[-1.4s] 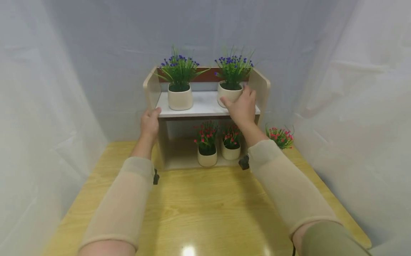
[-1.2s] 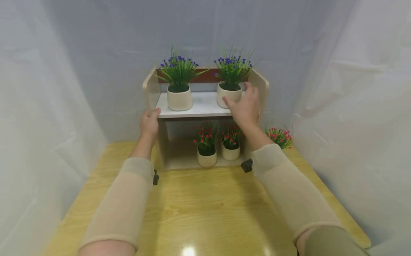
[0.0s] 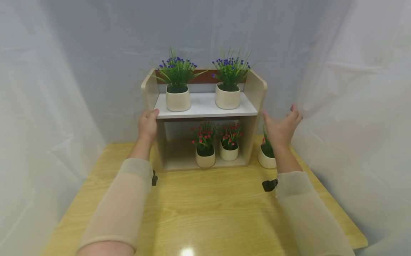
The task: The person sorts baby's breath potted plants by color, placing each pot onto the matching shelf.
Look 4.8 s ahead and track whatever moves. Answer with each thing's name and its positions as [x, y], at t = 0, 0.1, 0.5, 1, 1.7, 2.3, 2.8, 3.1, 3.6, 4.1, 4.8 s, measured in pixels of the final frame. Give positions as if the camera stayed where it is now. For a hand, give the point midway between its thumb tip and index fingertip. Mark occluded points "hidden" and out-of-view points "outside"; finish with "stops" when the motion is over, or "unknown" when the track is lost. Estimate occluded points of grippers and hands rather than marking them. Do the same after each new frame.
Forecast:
red-pink baby's breath plant in a cream pot: [268, 150] [268, 150] [268, 150] [268, 150] [272, 149] [271, 149] [272, 149] [274, 149] [273, 143] [272, 139] [259, 137]
right hand: [270, 108] [274, 111] [280, 129] [276, 147] [264, 156] [264, 156] [265, 157] [266, 157] [264, 152] [262, 149] [252, 148]

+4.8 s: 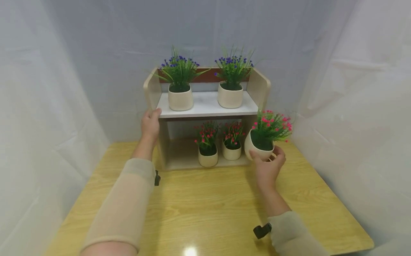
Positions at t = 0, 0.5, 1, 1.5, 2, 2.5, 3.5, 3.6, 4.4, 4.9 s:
red-pink baby's breath plant in a cream pot: [263, 138] [246, 140] [228, 142] [210, 146] [191, 153] [186, 156] [182, 158] [182, 158] [180, 154] [180, 151]
right hand: [255, 147] [240, 149] [223, 151] [207, 156] [190, 163] [186, 164] [181, 163] [181, 163] [182, 160] [180, 157]

